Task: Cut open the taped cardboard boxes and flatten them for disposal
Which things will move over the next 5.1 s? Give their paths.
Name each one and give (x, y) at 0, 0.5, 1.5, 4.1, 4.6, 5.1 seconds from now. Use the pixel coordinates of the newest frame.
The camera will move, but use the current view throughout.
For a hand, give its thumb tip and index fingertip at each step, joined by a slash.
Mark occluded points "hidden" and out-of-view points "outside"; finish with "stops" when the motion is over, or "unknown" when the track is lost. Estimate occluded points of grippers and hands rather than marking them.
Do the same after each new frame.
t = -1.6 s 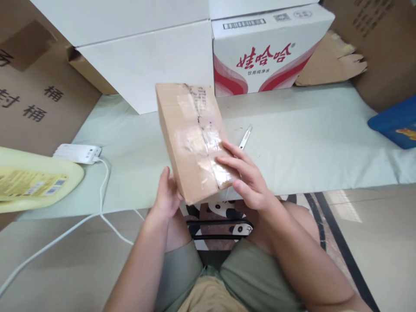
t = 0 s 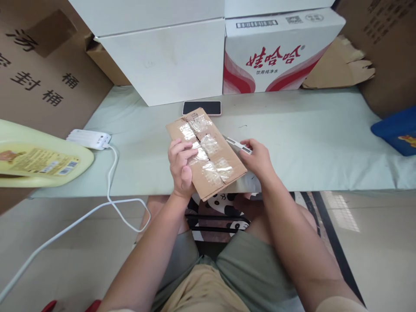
white utility knife: (239, 146) (293, 112) (275, 161) hidden hidden hidden
left hand: (184, 168)/(198, 155) (186, 167)/(199, 155) (195, 165)/(204, 152) stops
right hand: (242, 152)/(240, 145) (300, 135)/(314, 135) (272, 160)/(272, 165) unknown

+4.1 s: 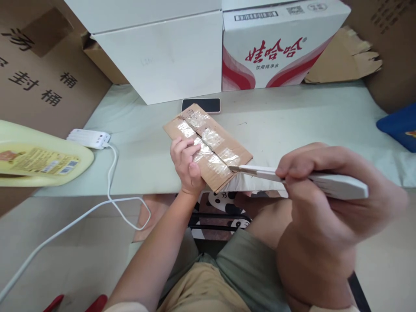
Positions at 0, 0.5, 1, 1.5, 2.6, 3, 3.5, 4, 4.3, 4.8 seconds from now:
small brown taped cardboard box: (208, 146) (208, 147) (209, 147) (211, 153) (227, 161) stops
white utility knife: hidden hidden hidden (290, 126) (241, 137) (238, 138) (244, 141) (243, 141) (246, 144) (252, 148)
left hand: (191, 164)/(202, 151) (191, 165)/(202, 150) (190, 164)/(201, 150) (197, 171)/(204, 155) (208, 162)/(214, 147) stops

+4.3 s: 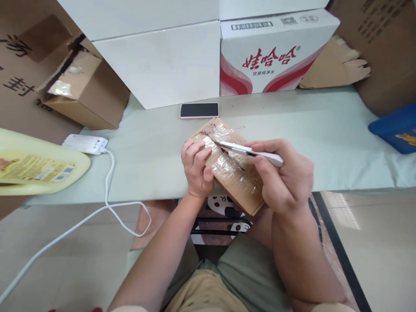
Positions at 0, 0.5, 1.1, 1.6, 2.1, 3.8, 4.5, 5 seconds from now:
small brown taped cardboard box: (228, 166) (228, 166) (232, 165) (206, 178) (194, 168) (185, 185) (180, 141) (238, 94)
white utility knife: (249, 152) (254, 155) (281, 127) (262, 142) stops
left hand: (207, 168)/(213, 152) (206, 168)/(213, 153) (204, 171)/(210, 153) (170, 187)/(168, 167) (160, 183)/(165, 174) (143, 175)/(151, 178) (150, 175)/(148, 162) (161, 167)/(163, 172)
right hand: (257, 156)/(250, 152) (261, 158)/(255, 155) (280, 137)/(276, 135) (247, 153)/(245, 149) (238, 161)/(227, 154) (241, 154)/(236, 154) (237, 158)/(236, 155) (267, 148)/(272, 151)

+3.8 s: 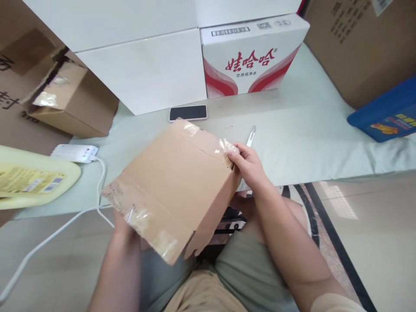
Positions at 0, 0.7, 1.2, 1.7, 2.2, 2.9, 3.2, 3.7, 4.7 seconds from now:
small brown taped cardboard box: (176, 186) (167, 145) (221, 96) (375, 51) (313, 52) stops
small brown taped cardboard box: (75, 100) (75, 100) (75, 100) (75, 100) (75, 100) (75, 100) (75, 100) (84, 111) (178, 157)
left hand: (133, 180)/(142, 183) (138, 179)/(136, 166) (151, 170)/(153, 176) (170, 177)/(164, 188) (169, 176)/(163, 188) (28, 193)/(24, 209) (81, 156)/(83, 172) (68, 163)/(72, 180) unknown
right hand: (226, 152)/(223, 153) (223, 156)/(223, 154) (248, 145)/(255, 147) (345, 97)/(343, 106) (282, 121)/(285, 115) (204, 142)/(200, 139) (122, 139)/(107, 133) (80, 125)/(74, 107) (207, 164)/(203, 144)

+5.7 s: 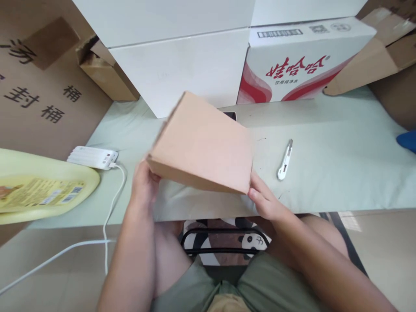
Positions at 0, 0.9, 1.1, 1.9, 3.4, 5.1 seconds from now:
white utility knife: (285, 160) (285, 160) (285, 160) (282, 158) (249, 209) (293, 262)
small brown taped cardboard box: (203, 146) (210, 173) (213, 172) (214, 171) (229, 165) (229, 164)
left hand: (154, 155)/(166, 156) (189, 189)/(195, 164) (195, 188)/(204, 168) (193, 187)/(204, 168) (201, 190)/(212, 170) (202, 191)/(214, 172)
right hand: (245, 191)/(230, 168) (249, 213)/(232, 185) (249, 210)/(231, 188) (267, 163)/(268, 156) (257, 228)/(249, 242) (289, 273)/(268, 258)

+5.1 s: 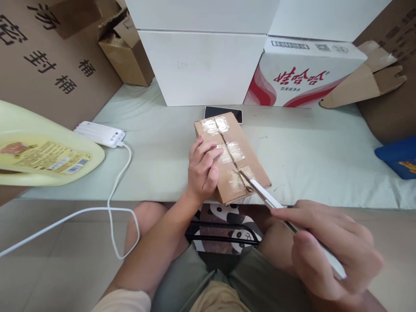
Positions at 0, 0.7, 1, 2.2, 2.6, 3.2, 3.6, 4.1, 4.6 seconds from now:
white utility knife: (289, 221) (303, 229) (283, 172) (237, 156) (241, 158) (241, 160) (249, 167) (260, 160) (305, 124)
small brown taped cardboard box: (231, 156) (232, 157) (234, 161) (231, 166) (233, 166) (234, 166) (234, 166) (234, 166) (241, 166)
left hand: (214, 167)/(224, 154) (213, 167)/(224, 153) (219, 172)/(229, 158) (227, 179)/(233, 162) stops
right hand: (288, 225)/(271, 214) (336, 249)/(306, 246) (279, 188)/(270, 171) (242, 171)/(232, 158) (245, 171)/(232, 160) (249, 176)/(234, 169) (257, 177)/(241, 172) (271, 176)/(254, 166) (294, 155)/(288, 144)

